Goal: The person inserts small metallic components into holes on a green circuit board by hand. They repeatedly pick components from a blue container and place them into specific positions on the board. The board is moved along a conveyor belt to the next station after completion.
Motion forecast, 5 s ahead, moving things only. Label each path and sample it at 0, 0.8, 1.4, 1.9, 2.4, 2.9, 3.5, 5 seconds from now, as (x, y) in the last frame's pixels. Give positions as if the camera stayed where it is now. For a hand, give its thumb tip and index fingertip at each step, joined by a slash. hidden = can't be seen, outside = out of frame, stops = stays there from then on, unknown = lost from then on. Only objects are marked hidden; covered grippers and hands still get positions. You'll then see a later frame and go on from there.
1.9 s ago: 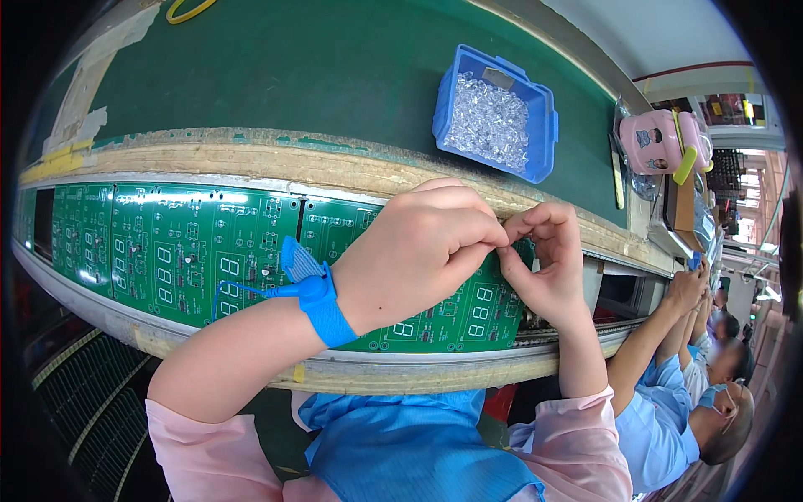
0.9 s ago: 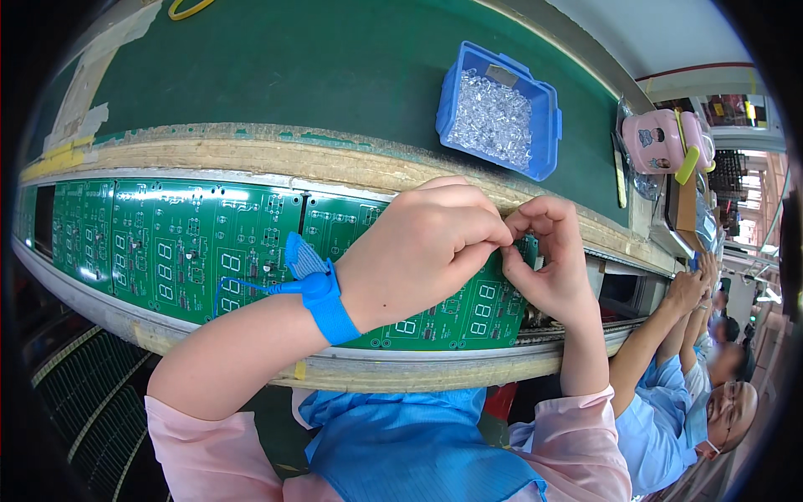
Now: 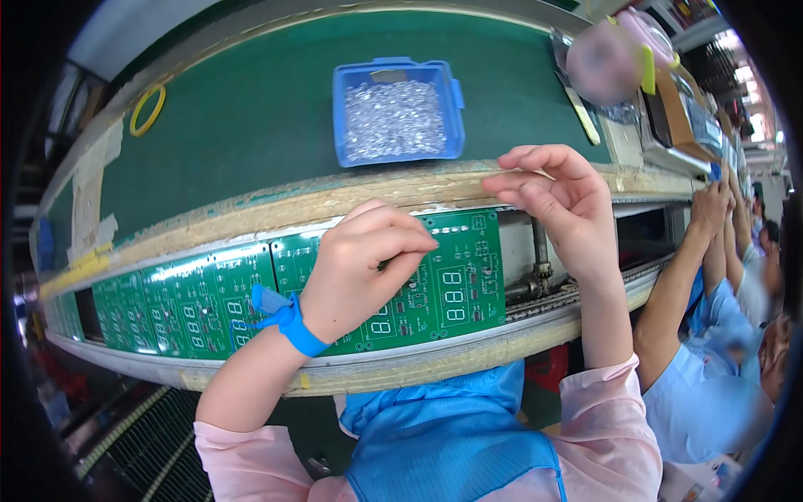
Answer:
small clear LED component: hidden (501, 191) (488, 210) (490, 203) (489, 201) (487, 205) (477, 242) (470, 253)
left hand: (418, 253)/(427, 247) (403, 253)/(410, 247) (400, 256)/(404, 249) (399, 252)/(405, 247) (404, 253)/(411, 246) (413, 253)/(422, 247) (376, 120)/(373, 107) (415, 275)/(430, 263)
right hand: (525, 190)/(516, 160) (517, 196)/(505, 197) (506, 206)/(502, 205) (516, 202)/(506, 211) (510, 204)/(507, 210) (508, 209)/(494, 196) (489, 243)/(477, 232) (487, 260)/(481, 250)

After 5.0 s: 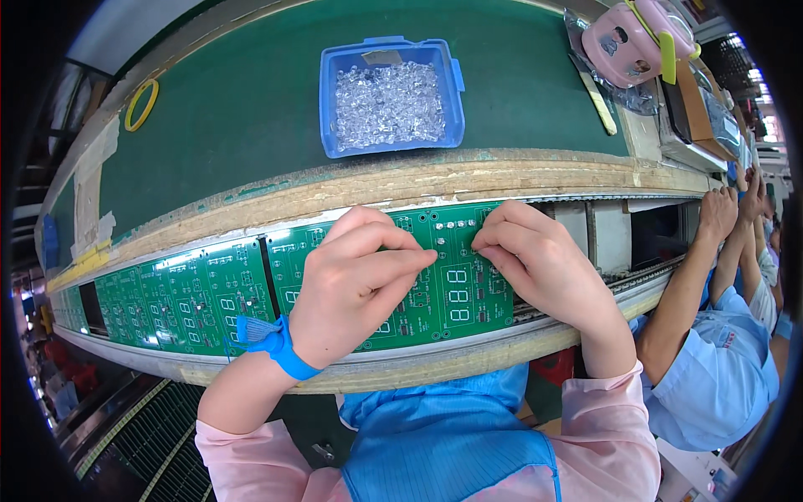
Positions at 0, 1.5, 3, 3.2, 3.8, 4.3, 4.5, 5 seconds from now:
small clear LED component: hidden hidden (473, 222) (476, 224) (476, 243) (472, 246) (476, 245) (470, 251)
left hand: (411, 272)/(427, 260) (411, 263)/(421, 254) (415, 262)/(425, 256) (416, 261)/(424, 255) (422, 259)/(431, 253) (429, 266)/(439, 258) (430, 273)/(432, 264) (422, 277)/(425, 261)
right hand: (490, 257)/(484, 246) (441, 104)/(439, 103) (492, 222)/(479, 215) (491, 226)/(478, 217) (482, 236)/(475, 227) (480, 244)/(471, 234) (482, 248)/(472, 234) (483, 255)/(464, 230)

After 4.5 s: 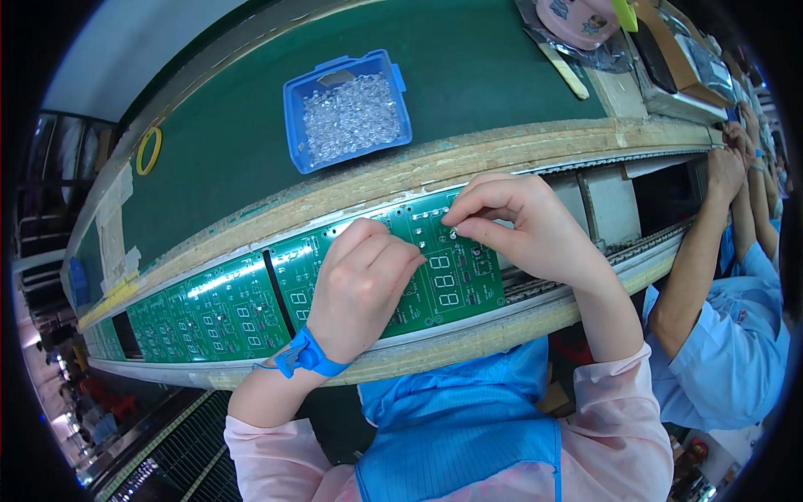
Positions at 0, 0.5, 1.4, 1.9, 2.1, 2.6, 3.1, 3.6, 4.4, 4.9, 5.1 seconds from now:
green circuit board: (386, 270) (386, 270) (427, 267) (439, 262) stops
small clear LED component: hidden hidden hidden hidden (352, 112) (408, 238) (415, 237) (406, 238) (407, 225) (397, 227) (394, 223)
small clear LED component: hidden hidden hidden hidden (354, 95) (430, 197) (443, 213) (436, 210) (425, 216) stops
left hand: (416, 265)/(414, 255) (407, 269)/(405, 253) (404, 297)/(393, 197) (340, 123)/(334, 116) (345, 119)/(339, 113) (398, 251)/(400, 226) (397, 262)/(410, 239) (391, 256)/(399, 241) (392, 242)/(398, 227) (387, 238)/(388, 225) (384, 236)/(386, 222)
right hand: (460, 234)/(448, 222) (464, 241)/(439, 219) (456, 180)/(430, 154) (380, 106)/(372, 100) (375, 103)/(367, 96) (443, 196)/(430, 191) (448, 211)/(436, 205) (454, 215)/(449, 208) (450, 230)/(449, 220) (425, 140)/(421, 124) (372, 112)/(383, 103)

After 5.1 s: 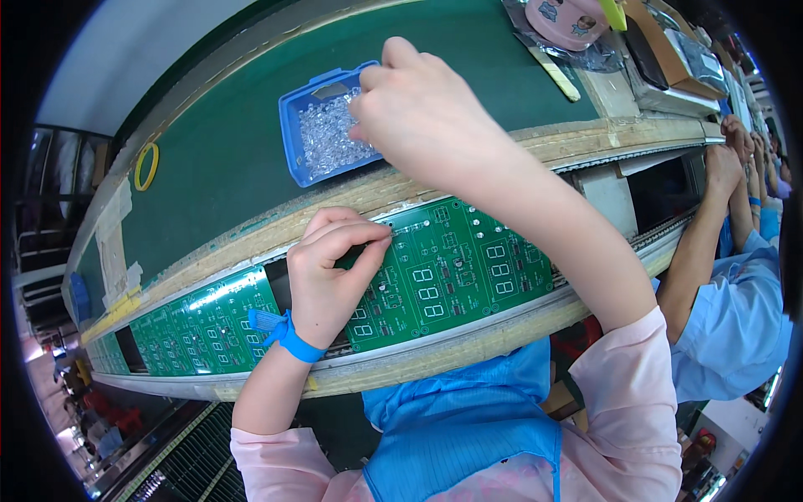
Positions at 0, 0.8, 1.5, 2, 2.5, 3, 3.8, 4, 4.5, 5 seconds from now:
small clear LED component: (391, 232) (392, 232) (391, 233) (409, 229) (408, 225) (401, 228) hidden hidden hidden hidden
small clear LED component: hidden (428, 171) (441, 171) (427, 188) (432, 189) (428, 213) (421, 220) stops
small clear LED component: hidden hidden hidden hidden hidden hidden (362, 128) (373, 183) (392, 220) (388, 224)
left hand: (382, 245)/(385, 232) (378, 244)/(384, 234) (377, 244)/(385, 232) (393, 242)/(402, 227) (399, 237)/(403, 221) (341, 138)/(343, 123) (339, 150)/(352, 127) (355, 211)/(362, 187) (374, 236)/(378, 219) (371, 236)/(375, 224)
right hand: (366, 123)/(377, 114) (440, 177)/(439, 175) (454, 178)/(453, 175) (447, 188)/(432, 182) (439, 192)/(427, 179) (435, 211)/(423, 199) (438, 220)/(425, 205) (438, 218)/(432, 197) (441, 221)/(435, 203) (444, 219)/(430, 204)

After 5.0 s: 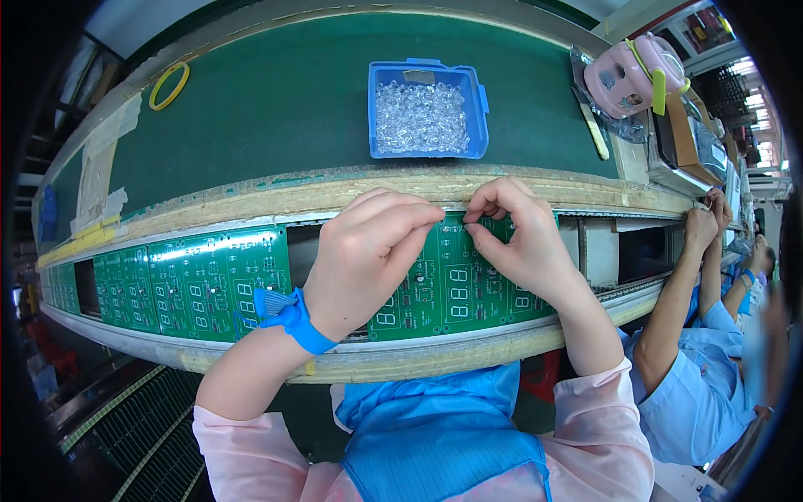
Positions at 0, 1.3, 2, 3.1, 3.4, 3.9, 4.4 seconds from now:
small clear LED component: (444, 218) (440, 223) (444, 222) (460, 222) (465, 223) hidden hidden
small clear LED component: hidden hidden hidden (512, 221) (509, 218) (517, 200) (502, 230)
left hand: (422, 226)/(433, 215) (427, 236)/(437, 219) (431, 228)/(450, 210) (433, 236)/(464, 215) (435, 240)/(469, 217) (436, 238)/(472, 197) (400, 112)/(401, 101)
right hand: (480, 229)/(475, 212) (482, 228)/(467, 204) (436, 107)/(436, 105) (525, 228)/(517, 222) (522, 225)/(514, 216) (531, 211)/(517, 190) (514, 239)/(504, 219)

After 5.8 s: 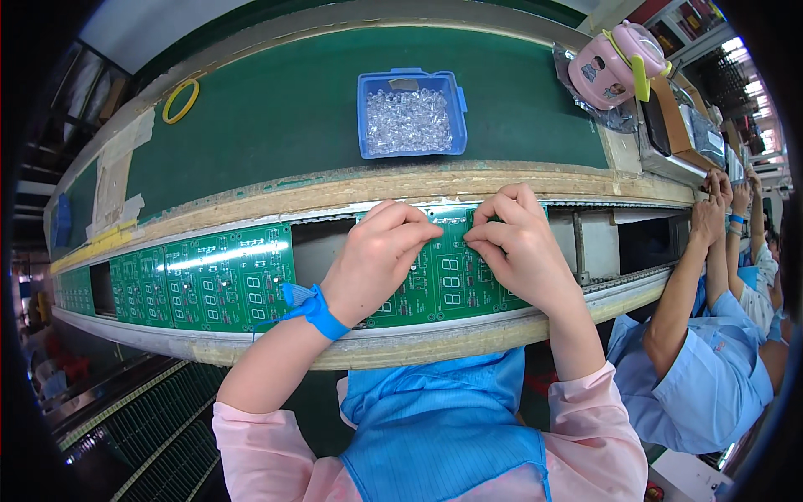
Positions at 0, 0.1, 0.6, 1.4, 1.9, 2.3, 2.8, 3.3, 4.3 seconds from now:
small clear LED component: (443, 232) (443, 232) (438, 230) (430, 232) (431, 229) (445, 222) (471, 250) (441, 259) (425, 253)
small clear LED component: hidden hidden hidden hidden hidden (476, 179) (474, 250) (441, 128) (464, 236)
left hand: (423, 244)/(435, 231) (423, 243)/(434, 232) (422, 236)/(430, 227) (416, 239)/(426, 229) (419, 239)/(426, 229) (421, 240)/(432, 231) (462, 261)/(463, 242) (426, 266)/(431, 254) (415, 259)/(421, 251)
right hand: (476, 246)/(475, 239) (476, 246)/(476, 240) (476, 252)/(478, 249) (427, 137)/(428, 133) (427, 122)/(427, 114) (481, 168)/(477, 170) (475, 240)/(466, 242) (449, 142)/(451, 133) (478, 235)/(467, 224)

